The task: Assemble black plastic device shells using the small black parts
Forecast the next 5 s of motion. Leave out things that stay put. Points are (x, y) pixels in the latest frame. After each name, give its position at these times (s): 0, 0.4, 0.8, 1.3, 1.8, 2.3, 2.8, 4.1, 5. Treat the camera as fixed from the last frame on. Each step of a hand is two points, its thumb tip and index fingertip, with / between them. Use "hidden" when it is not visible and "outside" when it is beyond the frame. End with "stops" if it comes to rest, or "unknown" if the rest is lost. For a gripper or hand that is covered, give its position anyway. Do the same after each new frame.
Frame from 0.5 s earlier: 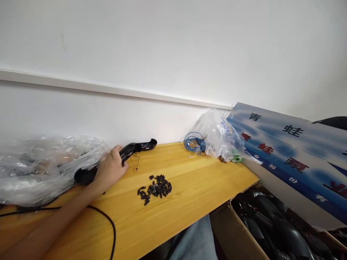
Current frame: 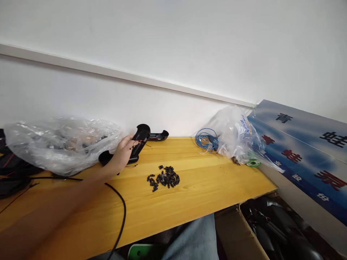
black plastic device shell: (138, 142) (138, 137) (138, 145) (142, 150) (141, 152) (144, 154) (148, 157) (150, 159) (160, 158)
small black plastic part: hidden hidden hidden hidden (163, 167) (161, 158) (162, 157) (159, 157) hidden
left hand: (138, 140)/(139, 138) (145, 136)/(142, 139) (143, 141)/(142, 145) (146, 148)/(144, 151) (146, 149)/(143, 153) (151, 151)/(147, 155) (155, 155)/(150, 154) (155, 157)/(151, 155) (163, 167)/(156, 153)

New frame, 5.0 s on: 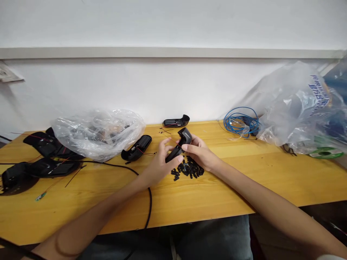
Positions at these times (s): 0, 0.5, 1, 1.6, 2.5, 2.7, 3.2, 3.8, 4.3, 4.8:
black plastic device shell: (179, 145) (174, 149) (175, 154) (177, 156) (177, 147) (177, 147) (178, 147) (190, 138) (262, 150) (269, 161)
left hand: (182, 155)/(175, 139) (175, 162)/(175, 142) (175, 164)/(177, 145) (174, 166)/(178, 149) (178, 153)/(174, 149) (178, 153)/(175, 148) (176, 156)/(176, 138) (175, 153)/(175, 139) (178, 129)/(175, 120) unknown
right hand: (180, 148)/(180, 141) (178, 163)/(180, 137) (181, 167)/(185, 140) (181, 167)/(185, 152) (181, 152)/(181, 137) (180, 152)/(180, 136) (183, 153)/(182, 132) (198, 140)/(203, 122) (258, 151)/(266, 140) (183, 157)/(179, 156)

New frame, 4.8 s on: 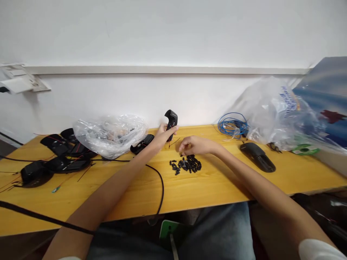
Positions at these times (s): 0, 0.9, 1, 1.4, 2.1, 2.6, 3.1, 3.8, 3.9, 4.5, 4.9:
black plastic device shell: (175, 129) (166, 137) (166, 137) (167, 140) (168, 144) (170, 144) (172, 147) (172, 145) (172, 145) (179, 140) (178, 141)
right hand: (182, 155)/(179, 155) (178, 143)/(178, 144) (179, 141)/(180, 142) (180, 141)/(180, 137) (178, 142)/(177, 141) (178, 142)/(177, 142) (179, 141)/(177, 143) (178, 143)/(176, 140) (178, 144)/(175, 140) (183, 146)/(181, 134) (181, 151)/(179, 135)

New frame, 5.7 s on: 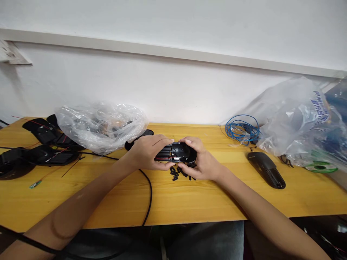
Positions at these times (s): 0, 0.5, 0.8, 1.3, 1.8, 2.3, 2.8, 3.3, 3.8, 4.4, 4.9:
black plastic device shell: (176, 152) (178, 152) (178, 152) (181, 144) (179, 144) (179, 145) (180, 145) (179, 147) stops
left hand: (172, 160)/(177, 144) (175, 162)/(178, 146) (176, 160)/(176, 149) (176, 152)/(173, 138) (176, 150)/(173, 140) (178, 151)/(174, 141) (179, 152)/(176, 141) (177, 153)/(177, 145) (179, 153)/(179, 144) (177, 158)/(178, 139) (175, 157)/(177, 141)
right hand: (180, 165)/(186, 141) (182, 166)/(188, 145) (182, 163)/(187, 144) (181, 148)/(184, 132) (181, 150)/(181, 132) (181, 150)/(183, 135) (183, 150)/(184, 134) (181, 152)/(183, 135) (183, 151)/(184, 136) (181, 153)/(183, 135) (181, 156)/(182, 138)

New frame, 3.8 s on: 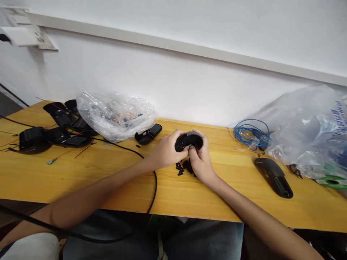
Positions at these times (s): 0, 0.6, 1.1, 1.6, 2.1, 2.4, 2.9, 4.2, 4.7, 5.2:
black plastic device shell: (189, 142) (187, 142) (187, 143) (187, 137) (210, 131) (222, 126) (228, 134) (251, 164) stops
black plastic device shell: (149, 134) (149, 134) (149, 134) (149, 134) (144, 130) (145, 130) (166, 127) (188, 140) (171, 138) (170, 137)
left hand: (187, 149)/(187, 140) (184, 153)/(187, 134) (182, 152)/(185, 137) (189, 148)/(186, 129) (170, 131)/(162, 125) (162, 131)/(153, 123) (178, 133)/(169, 123) (185, 140)/(184, 134) (177, 131)/(178, 135) (175, 132)/(173, 137)
right hand: (190, 147)/(193, 132) (189, 149)/(193, 131) (188, 151)/(191, 134) (195, 139)/(186, 132) (218, 124)/(202, 128) (227, 120)/(217, 122) (223, 137)/(227, 133) (193, 135)/(190, 119) (190, 148)/(189, 147) (190, 163)/(191, 160)

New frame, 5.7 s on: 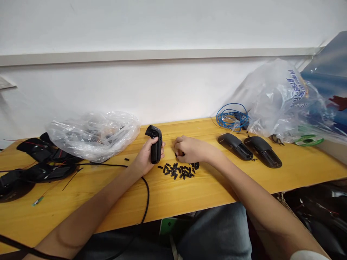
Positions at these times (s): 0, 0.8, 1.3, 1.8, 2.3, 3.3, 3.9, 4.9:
black plastic device shell: (155, 144) (158, 146) (158, 145) (158, 147) (158, 152) (158, 144) (162, 152) (161, 141)
small black plastic part: (177, 154) (172, 137) (167, 141) (166, 141) hidden hidden hidden hidden
left hand: (160, 137)/(160, 143) (164, 139)/(160, 141) (162, 140)/(157, 140) (163, 140)/(156, 140) (163, 147)/(164, 143) (159, 155)/(158, 137) (161, 164)/(161, 147) (162, 150)/(158, 135)
right hand: (181, 157)/(180, 160) (174, 139)/(170, 138) (165, 143)/(167, 139) (163, 142)/(166, 140) (161, 154)/(159, 146) (164, 156)/(163, 127) (166, 164)/(166, 139) (164, 148)/(169, 128)

